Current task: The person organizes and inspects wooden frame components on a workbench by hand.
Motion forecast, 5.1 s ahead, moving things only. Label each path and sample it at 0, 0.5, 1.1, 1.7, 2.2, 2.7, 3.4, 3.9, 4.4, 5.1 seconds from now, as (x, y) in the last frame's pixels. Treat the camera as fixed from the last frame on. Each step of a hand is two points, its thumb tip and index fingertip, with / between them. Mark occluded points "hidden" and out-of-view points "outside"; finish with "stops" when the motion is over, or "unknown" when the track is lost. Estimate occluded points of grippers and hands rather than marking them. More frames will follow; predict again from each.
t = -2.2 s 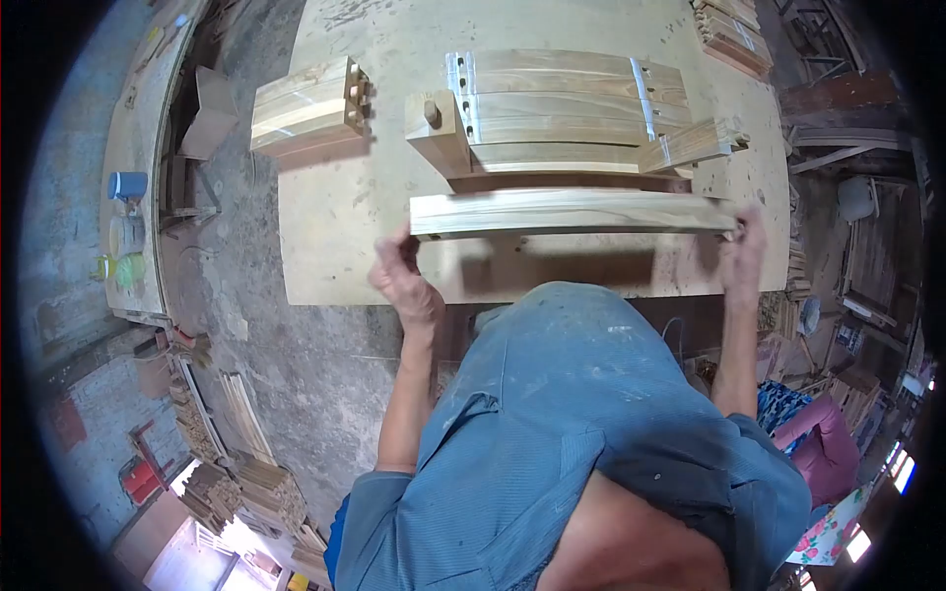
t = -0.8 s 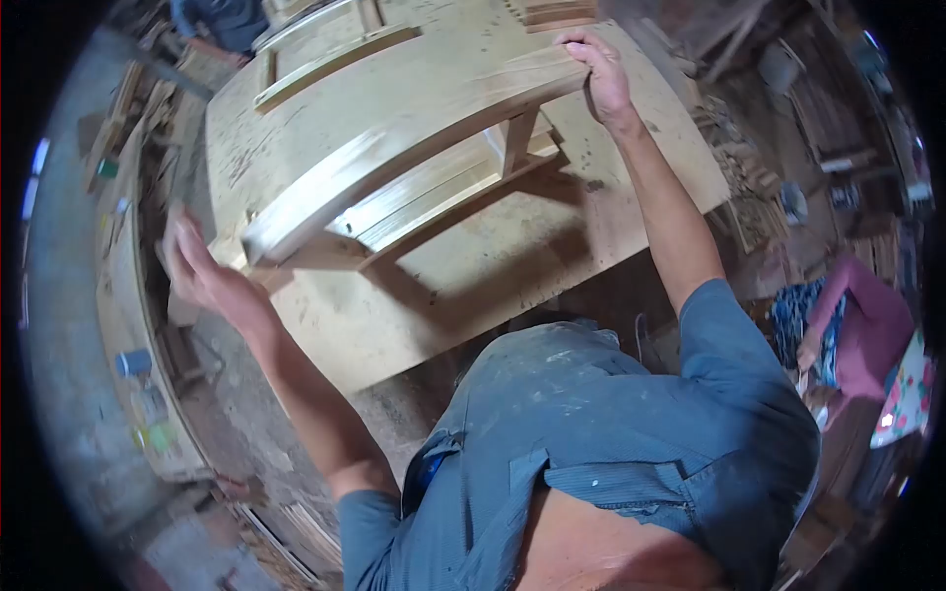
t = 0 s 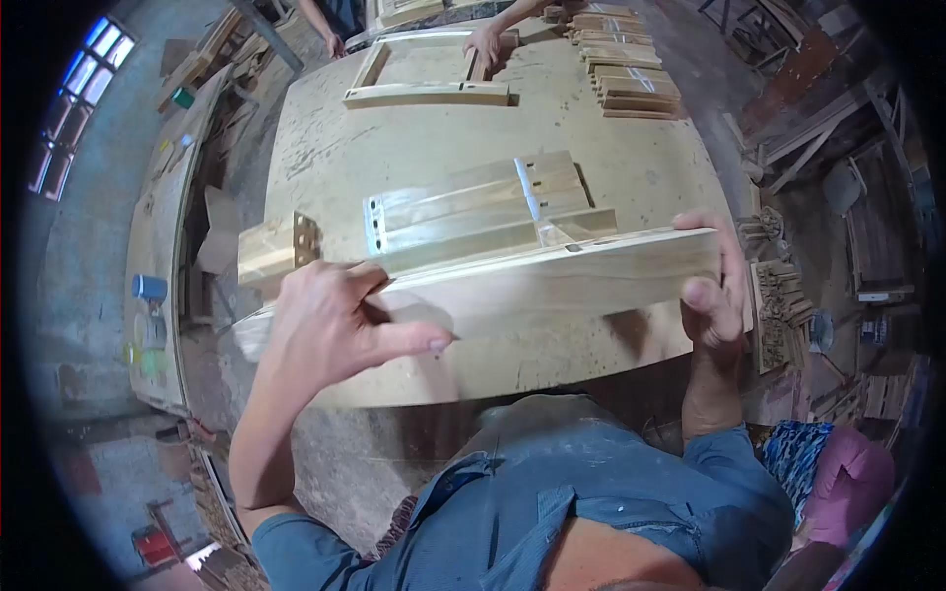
long curved wooden rail: (495, 288) (410, 137) (431, 96) stops
long curved wooden rail: (495, 242) (411, 71) (405, 47) (405, 47) (405, 47) (405, 47) (405, 47) (405, 47) (405, 47) hidden
thick wooden post with tenons: (308, 185) (298, 143) (343, 96) (343, 96) (343, 96) (343, 96) (343, 96) (343, 96) hidden hidden
flat wooden crosspiece: (559, 235) (467, 88) (452, 59) (452, 59) (452, 59) (452, 59) (452, 59) (452, 59) (452, 59) hidden
flat wooden crosspiece: (640, 106) (640, 106) (636, 106) (662, 178) (676, 176) (567, 196) (567, 233) (542, 245) stops
flat wooden crosspiece: hidden hidden hidden (651, 211) (667, 208) (670, 190) stops
thick wooden post with tenons: (273, 266) (273, 266) (273, 266) (273, 266) (273, 266) (273, 266) (273, 266) (273, 266) (311, 298) (356, 237)
left hand: (447, 330)/(369, 306) (374, 147)/(330, 130) (458, 128)/(442, 104) (523, 200)/(506, 184) (612, 228)/(589, 204) (552, 135)/(557, 139) (592, 237)/(560, 213) (299, 358)/(295, 346) (266, 307)/(285, 283) (310, 218)/(313, 213)
right hand: (681, 280)/(671, 214) (497, 108)/(498, 74) (626, 96)/(638, 74) (664, 185)/(662, 153) (715, 170)/(693, 163) (623, 231)/(614, 205) (583, 263)/(577, 254) (295, 284)/(287, 255) (317, 333)/(299, 308) (373, 280)/(369, 254)

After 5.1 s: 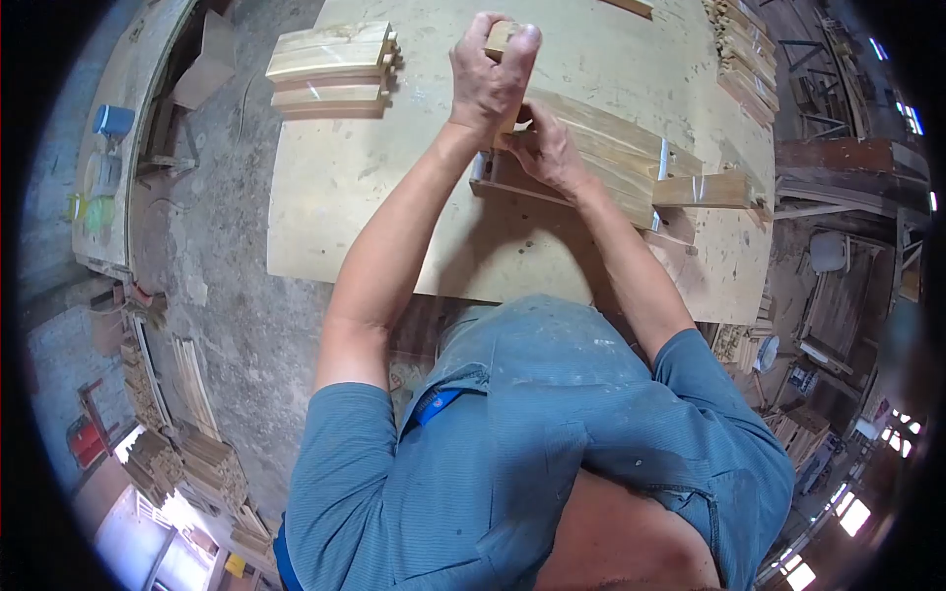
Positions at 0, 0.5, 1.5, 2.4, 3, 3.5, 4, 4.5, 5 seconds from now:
long curved wooden rail: (599, 204) (599, 204) (599, 204) (599, 204) (590, 230) (665, 129) (650, 144) (673, 143) (664, 265)
long curved wooden rail: (599, 174) (599, 174) (599, 174) (599, 174) (599, 174) (599, 174) (599, 174) (599, 174) (661, 203)
flat wooden crosspiece: (702, 191) (702, 191) (702, 191) (702, 191) (702, 191) (702, 191) (702, 191) (702, 191) (723, 235)
thick wooden post with tenons: (506, 81) (513, 100) (552, 82) (489, 122) (489, 122) (489, 122) (489, 122) (489, 122) (464, 161)
left hand: (537, 32)/(515, 27) (546, 81)/(518, 68) (374, 104)/(418, 88) (440, 103)/(467, 98) (428, 192)/(458, 179) (488, 38)/(500, 42) (504, 61)/(508, 30) (735, 122)/(715, 72) (752, 308)/(690, 228)
right hand: (504, 141)/(513, 108) (522, 168)/(538, 118) (575, 97)/(587, 69) (576, 187)/(598, 152) (737, 258)/(719, 254) (825, 245)/(825, 225) (800, 207)/(797, 198) (798, 210)/(795, 195) (813, 315)/(812, 274)

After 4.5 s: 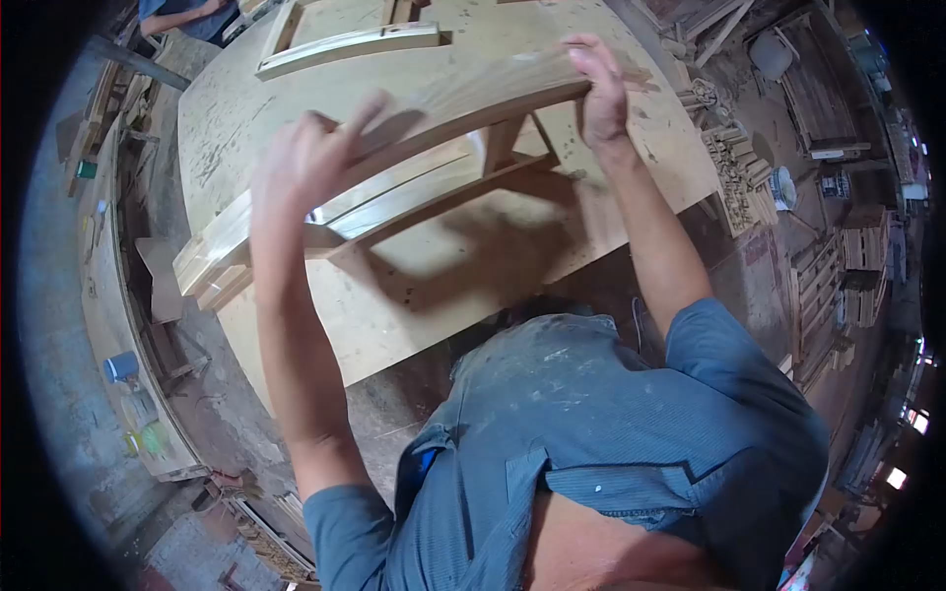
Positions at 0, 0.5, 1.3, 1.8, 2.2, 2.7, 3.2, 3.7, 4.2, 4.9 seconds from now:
long curved wooden rail: (421, 126) (489, 238) (300, 83) stops
long curved wooden rail: (440, 201) (436, 197) (280, 22) stops
flat wooden crosspiece: (500, 143) (515, 165) (349, 10) stops
flat wooden crosspiece: (592, 65) (592, 65) (587, 72) (480, 69) (480, 85) (472, 99) stops
thick wooden post with tenons: (318, 241) (302, 278) (242, 95) stops
thick wooden post with tenons: (225, 287) (225, 287) (225, 287) (225, 287) (225, 287) (225, 287) (224, 293) (260, 336) (287, 275) (281, 188)
left hand: (335, 109)/(307, 86) (447, 281)/(351, 254) (431, 134)/(398, 94) (446, 71)/(405, 56) (484, 52)/(471, 63) (408, 152)/(354, 140) (279, 385)/(279, 378) (237, 375)/(247, 337) (240, 295)/(275, 248) (273, 283)/(293, 268)
right hand: (576, 55)/(563, 43) (661, 164)/(631, 111) (598, 83)/(601, 76) (489, 87)/(482, 76) (498, 107)/(477, 94) (468, 174)/(473, 169) (246, 316)/(230, 281) (270, 354)/(249, 345) (307, 318)/(310, 285) (273, 179)/(273, 135)

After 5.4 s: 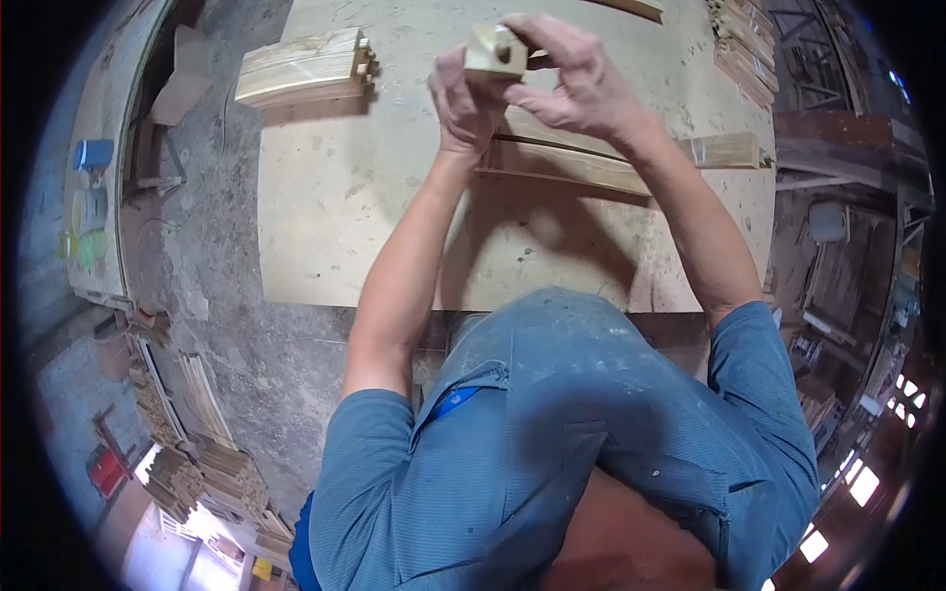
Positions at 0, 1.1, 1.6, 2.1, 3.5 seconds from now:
long curved wooden rail: (573, 167) (624, 181) (679, 94) (660, 96) (606, 43)
long curved wooden rail: (569, 139) (569, 139) (569, 139) (569, 139) outside
flat wooden crosspiece: (720, 151) (720, 151) (720, 151) (720, 151) (690, 29)
thick wooden post with tenons: (494, 66) (503, 90) (503, 90) (503, 90) outside
left hand: (455, 60)/(479, 53) (407, 173)/(455, 138) (496, 1)/(502, 1) (519, 12)/outside (633, 44)/(603, 14)
right hand: (510, 89)/(510, 25) (784, 230)/(769, 219) (824, 178)/(829, 176) (807, 166)/(806, 162) (748, 187)/(747, 168)

